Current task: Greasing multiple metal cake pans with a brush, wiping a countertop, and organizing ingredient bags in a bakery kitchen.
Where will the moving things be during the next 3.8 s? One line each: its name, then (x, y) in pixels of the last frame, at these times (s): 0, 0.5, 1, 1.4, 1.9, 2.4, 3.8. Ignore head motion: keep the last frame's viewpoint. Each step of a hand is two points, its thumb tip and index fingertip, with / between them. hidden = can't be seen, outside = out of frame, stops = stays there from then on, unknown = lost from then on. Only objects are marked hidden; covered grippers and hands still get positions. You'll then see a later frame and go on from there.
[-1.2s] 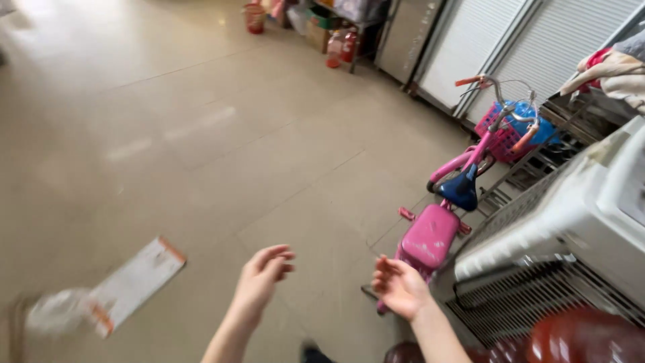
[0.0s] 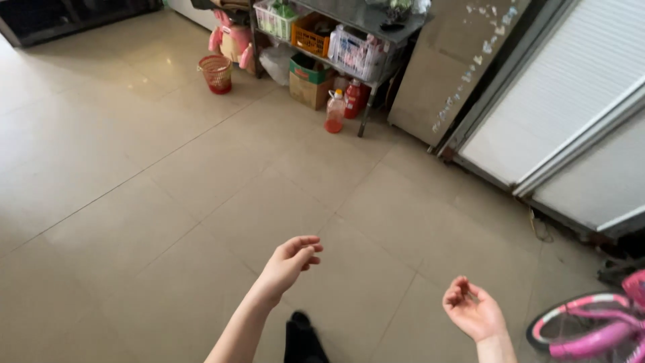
small bag of green vegetables: (399, 6) (399, 6) (399, 6) (399, 6) (399, 6) (399, 6) outside
left hand: (310, 248)/(319, 241) (223, 109)/(227, 112) (295, 28)/(299, 32) outside/(321, 3) outside outside outside
right hand: (468, 284)/(464, 279) (352, 95)/(350, 92) (378, 53)/(377, 51) (378, 14)/(377, 12) (376, 2)/(375, 1) outside outside

